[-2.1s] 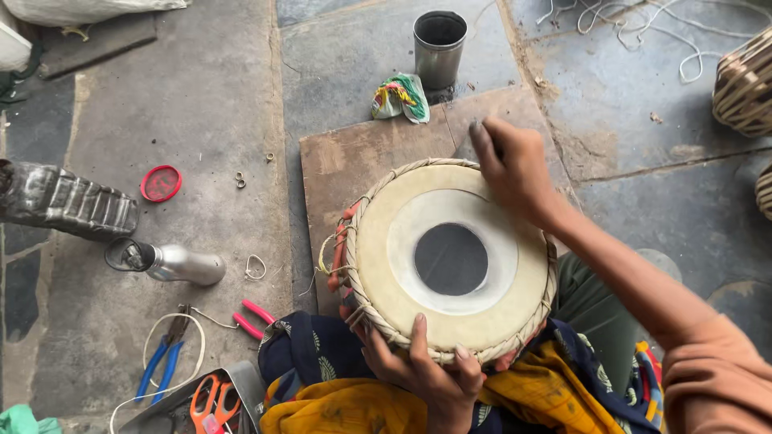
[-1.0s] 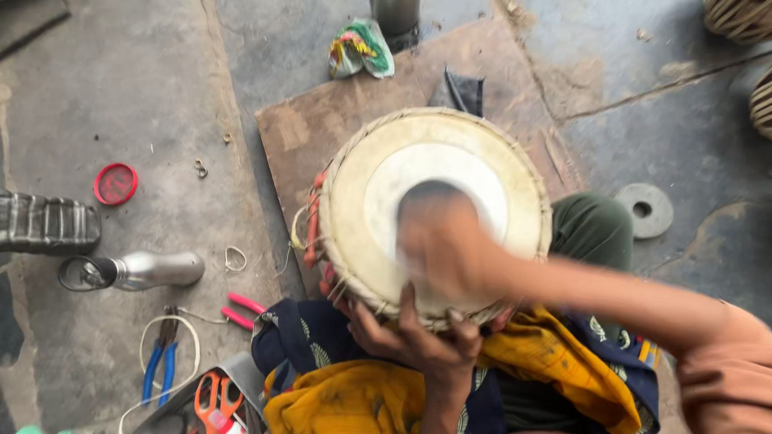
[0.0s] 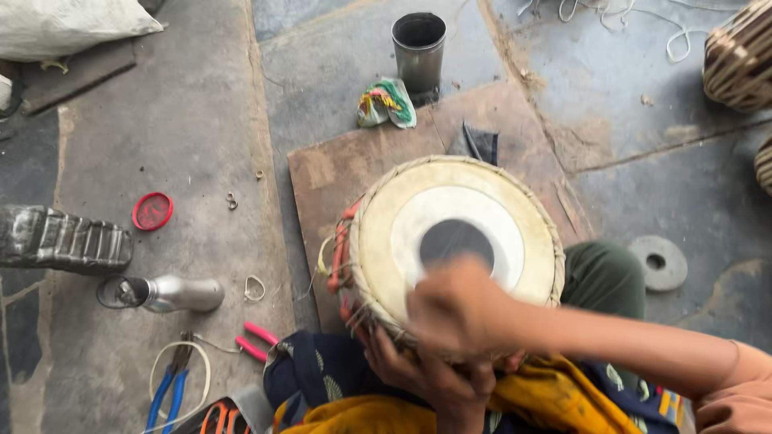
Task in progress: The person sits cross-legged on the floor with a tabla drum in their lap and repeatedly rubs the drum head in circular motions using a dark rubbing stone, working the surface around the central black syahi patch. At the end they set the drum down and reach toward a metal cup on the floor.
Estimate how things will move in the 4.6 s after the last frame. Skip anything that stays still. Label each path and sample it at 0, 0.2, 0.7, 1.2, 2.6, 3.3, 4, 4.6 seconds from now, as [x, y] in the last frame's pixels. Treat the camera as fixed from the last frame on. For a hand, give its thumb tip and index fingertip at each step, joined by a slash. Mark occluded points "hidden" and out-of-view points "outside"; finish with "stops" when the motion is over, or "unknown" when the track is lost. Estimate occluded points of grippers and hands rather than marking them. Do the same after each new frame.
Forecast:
tabla drum with cream head and black patch: [454, 256] [443, 275] [452, 256] [455, 264] [454, 262] [457, 258] [443, 261] [452, 253]
left hand: [471, 368]/[405, 340] [465, 360]/[419, 327] [470, 356]/[419, 333] [485, 347]/[435, 324] [527, 362]/[419, 352] [524, 360]/[415, 360] [527, 357]/[403, 367] [532, 351]/[419, 370]
right hand: [429, 304]/[427, 293] [436, 181]/[448, 186] [422, 321]/[426, 311] [438, 248]/[442, 237] [442, 271]/[445, 257] [426, 346]/[426, 329] [384, 318]/[389, 302] [385, 327]/[393, 311]

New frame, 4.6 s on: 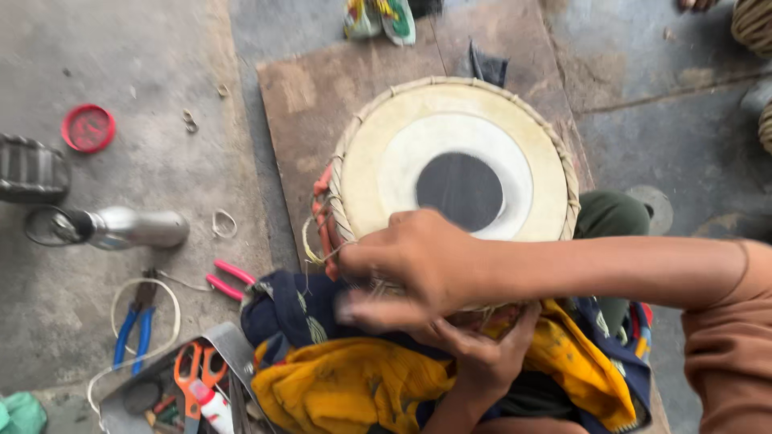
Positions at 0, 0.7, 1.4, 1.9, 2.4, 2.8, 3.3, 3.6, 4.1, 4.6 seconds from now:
tabla drum with cream head and black patch: [452, 194] [452, 202] [453, 207] [441, 225] [439, 225] [437, 223] [435, 223] [438, 222] [408, 234] [388, 237]
dark rubbing stone: hidden hidden hidden [452, 148] [384, 267] hidden hidden hidden hidden hidden
left hand: [523, 297]/[415, 317] [519, 298]/[426, 333] [523, 303]/[427, 309] [498, 337]/[413, 314] [401, 237]/[383, 245] [353, 152]/[346, 132] [426, 202]/[440, 177] [400, 173]/[411, 148] [503, 285]/[528, 275] [360, 191]/[368, 172]
right hand: [376, 270]/[384, 254] [406, 169]/[421, 165] [465, 103]/[482, 112] [418, 145]/[438, 146] [570, 97]/[551, 83] [476, 146]/[470, 118] [476, 141]/[472, 116] [527, 116]/[488, 114] [529, 169]/[518, 167] [495, 166]/[486, 157]

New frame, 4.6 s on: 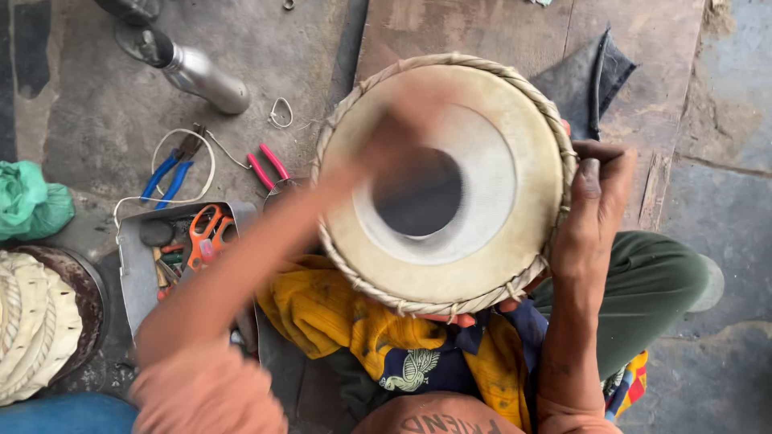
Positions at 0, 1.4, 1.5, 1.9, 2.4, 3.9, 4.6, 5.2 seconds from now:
tabla drum with cream head and black patch: [444, 183] [461, 183] [454, 175] [449, 184] [429, 181] [435, 176] [436, 173] [486, 192]
left hand: [435, 129]/[454, 112] [434, 104]/[448, 93] [503, 261]/[521, 264] [441, 257]/[454, 257] [409, 247]/[419, 247] [446, 150]/[453, 152] [484, 214]/[487, 220] [490, 194]/[488, 203]
right hand: [581, 160]/[575, 150] [609, 179]/[610, 170] [608, 179]/[605, 178] [602, 178]/[612, 171] [582, 171]/[591, 158] [572, 164]/[577, 153] [574, 148]/[576, 144] [622, 169]/[628, 166]

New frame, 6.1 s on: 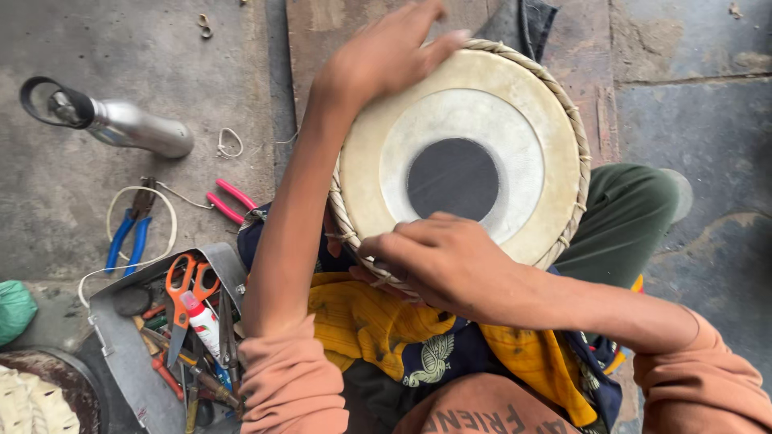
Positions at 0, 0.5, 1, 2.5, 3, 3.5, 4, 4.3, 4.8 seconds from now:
tabla drum with cream head and black patch: [458, 169] [464, 174] [463, 169] [457, 167] [470, 151] [479, 146] [470, 159] [470, 158] [473, 151]
dark rubbing stone: hidden hidden hidden [485, 236] [469, 216] hidden hidden hidden hidden
left hand: [465, 43]/[447, 9] [503, 45]/[465, 51] [496, 17]/[482, 36] [507, 278]/[462, 242] [442, 256]/[421, 214] [464, 255]/[445, 212] [454, 265]/[399, 224] [453, 264]/[405, 223] [474, 259]/[397, 229]
right hand: [395, 274]/[374, 246] [421, 167]/[423, 128] [433, 283]/[429, 263] [551, 176]/[519, 219] [451, 212]/[453, 207] [500, 121]/[503, 122] [491, 89]/[500, 91] [488, 110]/[497, 111] [438, 273]/[446, 260]

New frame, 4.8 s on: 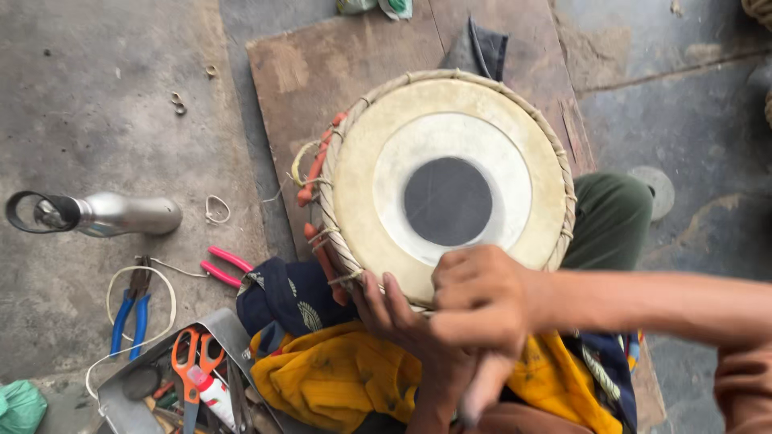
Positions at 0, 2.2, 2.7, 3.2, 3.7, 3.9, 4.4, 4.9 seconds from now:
tabla drum with cream head and black patch: [446, 193] [441, 216] [445, 207] [435, 204] [441, 175] [446, 175] [430, 207] [431, 202]
dark rubbing stone: hidden hidden [579, 221] [484, 146] hidden hidden hidden [387, 245]
left hand: [466, 298]/[386, 281] [440, 327]/[361, 309] [442, 343]/[376, 312] [447, 343]/[380, 326] [452, 295]/[408, 265] [457, 295]/[409, 261] [458, 291]/[395, 260] [412, 220]/[396, 229]

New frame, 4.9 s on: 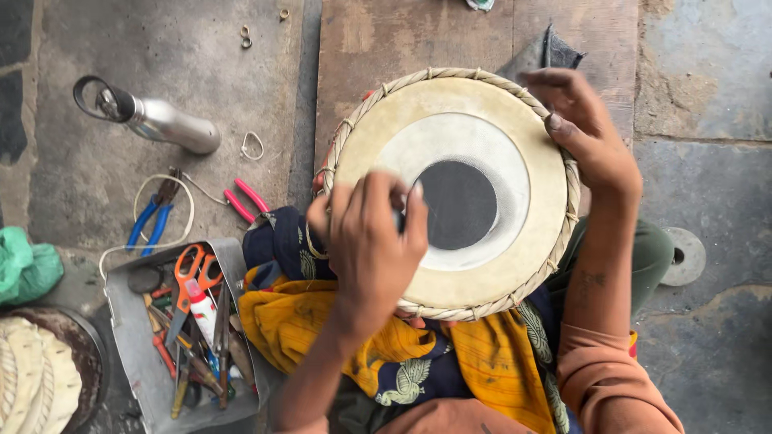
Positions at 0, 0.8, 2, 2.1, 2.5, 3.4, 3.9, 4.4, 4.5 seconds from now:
tabla drum with cream head and black patch: [451, 194] [453, 192] [458, 194] [458, 194] [458, 194] [464, 183] [468, 184] [463, 181] [459, 182]
left hand: [427, 204]/[409, 208] [489, 177]/[476, 181] [491, 321]/[473, 348] [463, 308]/[446, 338] [409, 312]/[401, 346] [432, 313]/[404, 302] [418, 300]/[395, 298] [411, 302]/[392, 284] [405, 301]/[387, 285]
right hand: [551, 131]/[540, 73] [555, 137]/[537, 88] [608, 193]/[612, 134] [595, 287]/[578, 221] [546, 322]/[545, 236] [526, 303]/[571, 216] [538, 300]/[578, 216] [520, 285]/[566, 210] [513, 278]/[565, 212]

